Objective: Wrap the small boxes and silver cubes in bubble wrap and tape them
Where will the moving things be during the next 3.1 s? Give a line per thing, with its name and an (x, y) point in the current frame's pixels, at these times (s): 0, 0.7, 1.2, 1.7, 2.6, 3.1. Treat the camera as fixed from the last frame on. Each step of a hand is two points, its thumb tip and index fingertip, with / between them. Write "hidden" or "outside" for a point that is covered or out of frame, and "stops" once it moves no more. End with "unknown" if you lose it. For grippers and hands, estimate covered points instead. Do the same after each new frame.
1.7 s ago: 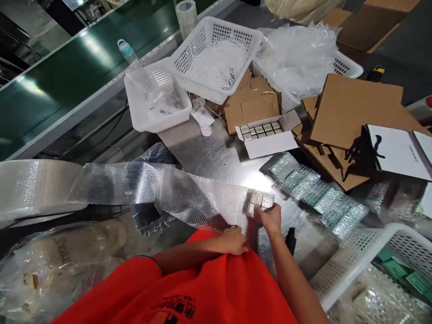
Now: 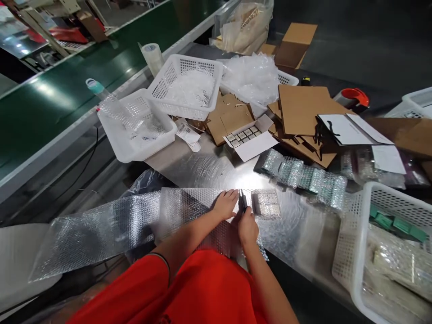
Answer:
black utility knife: (243, 205) (241, 203) (243, 221) (263, 225) (307, 233) (307, 233)
left hand: (235, 214)/(240, 195) (234, 213)/(239, 194) (234, 214)/(240, 194) (232, 213)/(236, 193) (224, 224)/(227, 200) (223, 233)/(222, 214)
right hand: (245, 215)/(245, 210) (245, 215)/(244, 209) (248, 237)/(246, 227) unknown

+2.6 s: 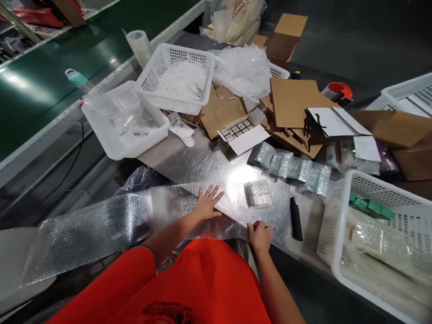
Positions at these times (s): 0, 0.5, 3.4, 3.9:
long bubble wrap strip: (138, 218) (140, 219) (116, 228) (116, 228)
black utility knife: (296, 219) (296, 219) (301, 224) (254, 223)
left hand: (221, 216)/(223, 193) (220, 225)/(218, 207) (244, 227)/(243, 232) (242, 226)/(243, 229)
right hand: (250, 224)/(257, 226) (243, 229)/(241, 238) (297, 229)/(296, 224) (253, 227)/(260, 223)

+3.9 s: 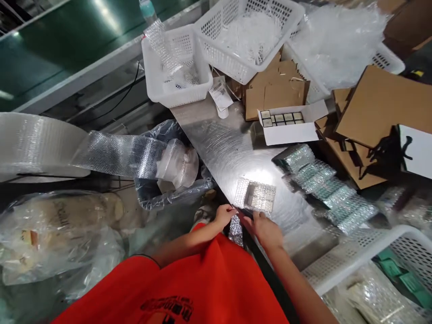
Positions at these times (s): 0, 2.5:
bubble-wrapped block of silver cubes: (261, 197) (251, 196)
black utility knife: (248, 214) (292, 233)
left hand: (235, 212)/(234, 214) (149, 186)/(153, 189)
right hand: (246, 217)/(254, 218) (252, 194)/(256, 187)

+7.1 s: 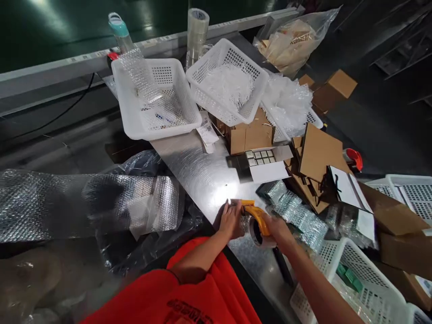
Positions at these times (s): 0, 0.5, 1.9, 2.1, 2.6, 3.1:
bubble-wrapped block of silver cubes: (242, 221) (237, 222) (245, 221) (246, 221) (241, 190) hidden
yellow tape dispenser: (257, 222) (255, 233) (252, 279) (251, 271) (260, 213) (253, 208)
left hand: (245, 230)/(240, 201) (232, 227)/(238, 204) (234, 232)/(245, 209) (234, 234)/(247, 208) (239, 199)/(247, 182) (233, 199)/(239, 188)
right hand: (260, 212)/(262, 224) (260, 229)/(256, 240) (261, 289)/(246, 282) (259, 280)/(245, 280) (267, 218)/(255, 224) (260, 213)/(250, 221)

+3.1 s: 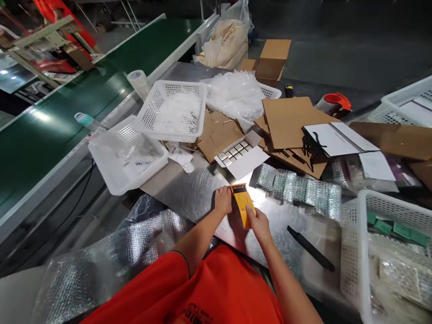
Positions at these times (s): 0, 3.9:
left hand: (228, 203)/(230, 190) (329, 260)/(304, 239)
right hand: (249, 208)/(247, 219) (335, 256)/(322, 240)

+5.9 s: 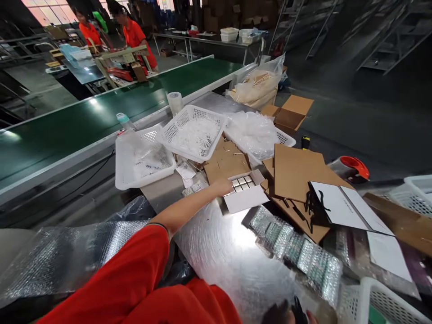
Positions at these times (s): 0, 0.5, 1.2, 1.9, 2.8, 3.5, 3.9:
left hand: (227, 190)/(228, 193) (224, 190)/(224, 193) (227, 190)/(227, 193) (228, 190)/(227, 193) (227, 255)/(224, 253) (229, 193)/(230, 185) (229, 194)/(230, 181)

